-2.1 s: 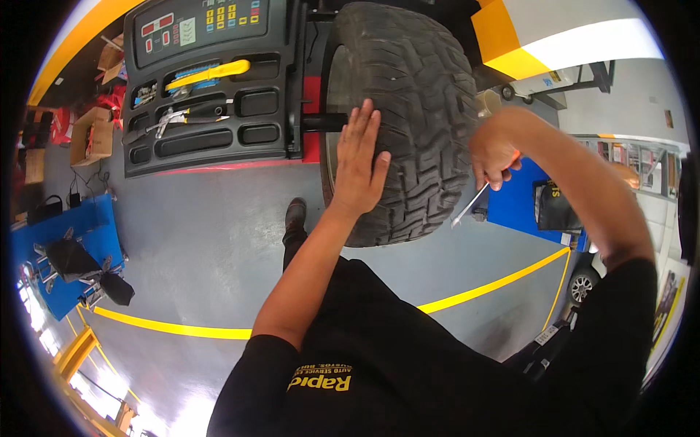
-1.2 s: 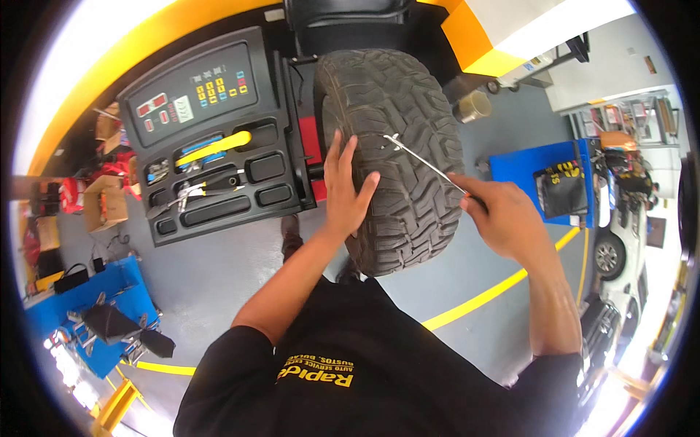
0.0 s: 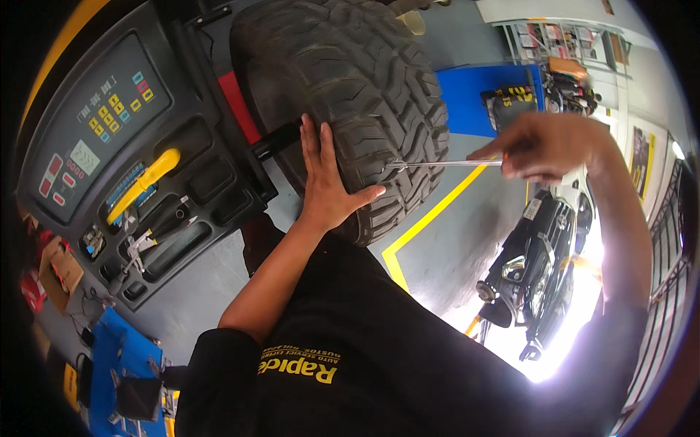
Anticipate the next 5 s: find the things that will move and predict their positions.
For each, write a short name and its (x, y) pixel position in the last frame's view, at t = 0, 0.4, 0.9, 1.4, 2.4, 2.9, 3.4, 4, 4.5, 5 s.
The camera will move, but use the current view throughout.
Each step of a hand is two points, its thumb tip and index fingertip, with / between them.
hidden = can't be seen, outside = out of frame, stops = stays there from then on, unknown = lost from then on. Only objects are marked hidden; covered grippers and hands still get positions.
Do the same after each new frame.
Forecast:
black off-road tire on wheel: (345, 109) (358, 111) (355, 110) (345, 115) (337, 133) (362, 141) (368, 139) (363, 133) (367, 132) (369, 138)
metal pick tool with orange-black handle: (476, 163) (448, 145) (482, 163) (465, 154) (452, 196) (452, 221) (448, 215) (446, 211) (447, 208) (435, 224)
left hand: (382, 193)/(320, 123) (372, 197)/(310, 123) (359, 199)/(296, 152) (356, 237)/(306, 192) (308, 85)/(241, 59) (335, 127)/(279, 90) (326, 140)/(273, 109) (331, 115)/(264, 91) (340, 151)/(280, 121) (347, 179)/(293, 146)
right hand: (509, 177)/(477, 159) (479, 144)/(455, 139) (504, 190)/(488, 171) (477, 185)/(469, 169) (456, 213)/(450, 202) (455, 239)/(450, 230) (459, 238)/(450, 226) (455, 233)/(447, 223) (459, 230)/(450, 217) (450, 245)/(443, 231)

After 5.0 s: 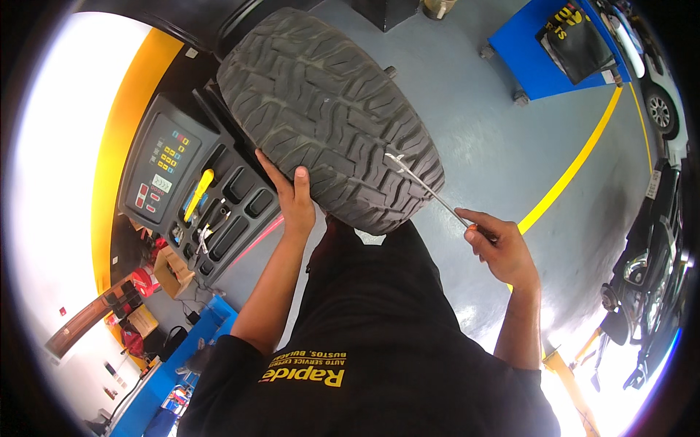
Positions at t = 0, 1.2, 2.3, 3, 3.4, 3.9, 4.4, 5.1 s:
black off-road tire on wheel: (328, 122) (324, 116) (343, 128) (330, 116) (337, 120) (342, 131) (345, 132) (339, 125)
metal pick tool with orange-black handle: (443, 203) (425, 219) (465, 193) (418, 168) (426, 220) (431, 172) (419, 236) (435, 227)
left hand: (299, 166)/(259, 150) (282, 126)/(236, 111) (259, 114)/(227, 102) (262, 116)/(231, 102) (269, 124)/(237, 111) (250, 114)/(227, 98) (251, 114)/(229, 100) (255, 119)/(242, 101)
right hand: (467, 232)/(460, 213) (440, 263)/(438, 236) (490, 217)/(481, 203) (444, 222)/(449, 217) (437, 262)/(436, 230) (417, 206)/(429, 186) (435, 273)/(435, 250) (449, 264)/(445, 238)

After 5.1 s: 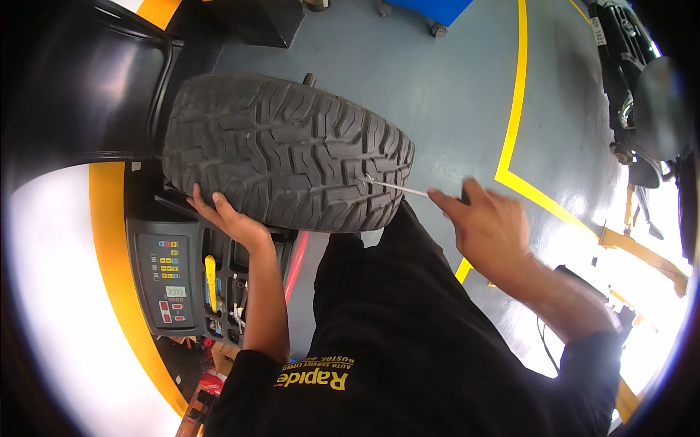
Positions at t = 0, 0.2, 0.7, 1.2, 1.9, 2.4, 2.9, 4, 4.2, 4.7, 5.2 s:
black off-road tire on wheel: (287, 153) (293, 153) (300, 158) (287, 153) (266, 152) (265, 153) (273, 155) (260, 151) (263, 152) (264, 152) (273, 149)
metal pick tool with orange-black handle: (418, 192) (405, 207) (410, 174) (414, 211) (416, 203) (398, 165) (421, 174) (375, 148) (372, 156) (325, 81) (402, 88)
left hand: (212, 191)/(195, 182) (210, 191)/(195, 180) (198, 187)/(186, 177) (203, 188)/(190, 177) (207, 187)/(193, 176) (207, 191)/(194, 181) (202, 188)/(189, 177) (228, 196)/(208, 187) (237, 197)/(215, 188) (250, 202)/(226, 194) (253, 208)/(228, 195)
right hand: (451, 218)/(433, 197) (428, 232)/(422, 213) (423, 202)/(414, 186) (446, 226)/(427, 211) (454, 220)/(436, 197) (441, 166)/(419, 157) (429, 152)/(434, 151) (421, 164)/(397, 141) (427, 180)/(399, 156) (341, 52)/(336, 64) (434, 85)/(422, 87)

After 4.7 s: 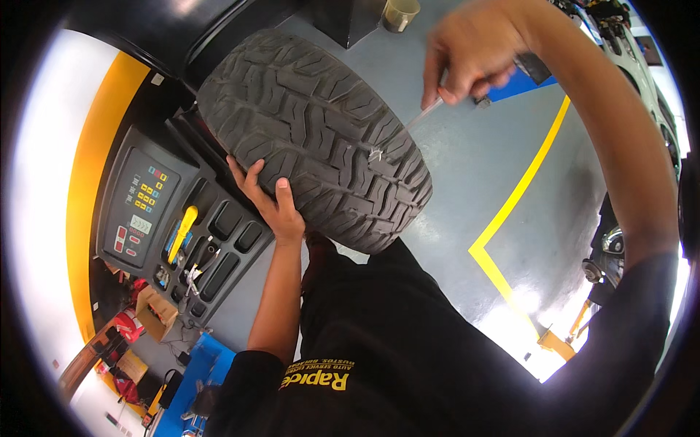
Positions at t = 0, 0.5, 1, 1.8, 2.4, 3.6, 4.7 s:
black off-road tire on wheel: (315, 140) (323, 142) (330, 149) (316, 135) (318, 148) (314, 144) (334, 158)
metal pick tool with orange-black handle: (422, 115) (470, 152) (427, 237) (418, 202) (410, 211) (350, 238) (444, 240)
left hand: (278, 180)/(256, 160) (279, 187)/(257, 162) (271, 174)/(248, 150) (275, 182)/(255, 158) (281, 182)/(257, 157) (280, 182)/(259, 157) (268, 199)/(247, 176)
right hand: (455, 103)/(434, 105) (497, 164)/(482, 157) (448, 245)/(423, 242) (428, 217)/(417, 201) (424, 235)/(410, 209) (355, 267)/(354, 240) (440, 257)/(435, 247)

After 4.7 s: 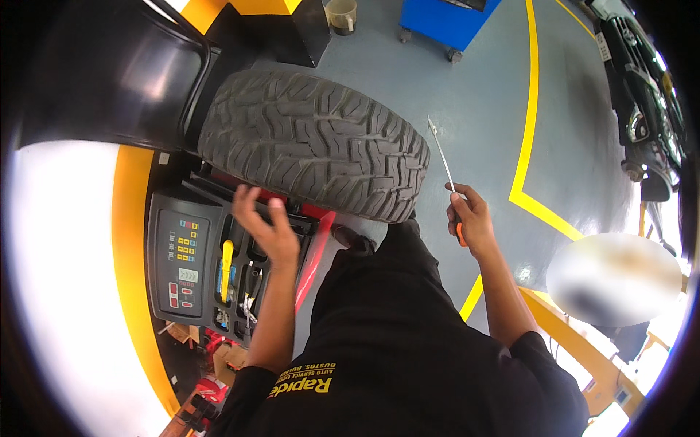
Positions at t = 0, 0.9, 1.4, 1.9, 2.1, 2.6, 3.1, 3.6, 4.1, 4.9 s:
black off-road tire on wheel: (314, 144) (308, 146) (303, 141) (288, 135) (283, 131) (303, 135) (303, 135) (288, 131) (287, 137) (289, 143)
metal pick tool with orange-black handle: (450, 177) (438, 170) (378, 176) (395, 156) (414, 180) (413, 153) (397, 140) (338, 119) (439, 133) (366, 128)
left hand: (273, 197)/(251, 186) (225, 145)/(218, 131) (255, 155)/(240, 137) (261, 154)/(250, 137) (266, 158)/(255, 139) (255, 159)/(247, 137) (248, 155)/(242, 133) (254, 158)/(249, 136) (279, 176)/(271, 152) (249, 161)/(236, 144)
right hand: (452, 194)/(446, 189) (443, 188)/(439, 185) (412, 201)/(391, 182) (414, 160)/(406, 160) (429, 200)/(429, 189) (433, 162)/(424, 153) (449, 156)/(420, 143) (362, 85)/(364, 77) (452, 122)/(441, 125) (417, 135)/(385, 123)

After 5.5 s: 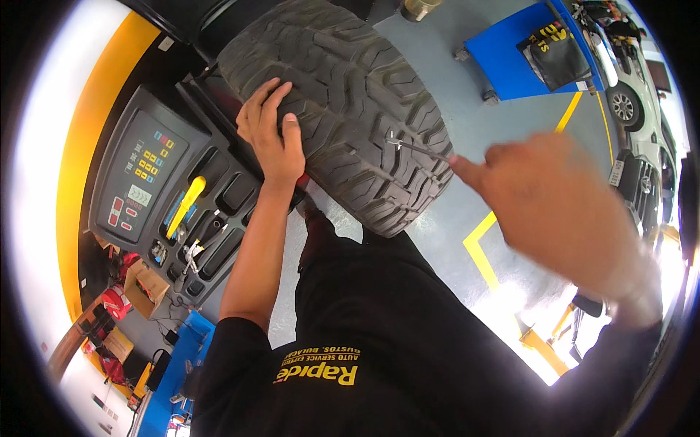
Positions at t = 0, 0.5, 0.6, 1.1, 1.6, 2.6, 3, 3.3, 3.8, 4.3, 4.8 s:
black off-road tire on wheel: (339, 115) (332, 114) (347, 111) (371, 129) (378, 128) (366, 119) (370, 128) (378, 128) (382, 125) (384, 122) (378, 126)
metal pick tool with orange-black handle: (440, 156) (420, 147) (450, 168) (484, 200) (487, 207) (489, 154) (507, 178) (515, 177) (522, 173) (522, 167) (479, 113)
left hand: (293, 118)/(291, 87) (300, 137)/(302, 115) (309, 133)/(312, 110) (283, 120)/(285, 94) (290, 114)/(294, 86) (292, 137)/(294, 110) (286, 125)/(288, 98) (286, 116)/(289, 87) (289, 112)/(291, 82) (290, 112)/(295, 81) (300, 122)/(304, 94)
right hand: (503, 187)/(464, 161) (445, 126)/(420, 142) (481, 158)/(452, 161) (506, 225)/(498, 211) (511, 251)/(502, 222) (516, 161)/(501, 155) (527, 186)/(514, 178) (535, 186)/(524, 176) (542, 181)/(530, 170) (546, 176)/(535, 165) (514, 154)/(502, 153)

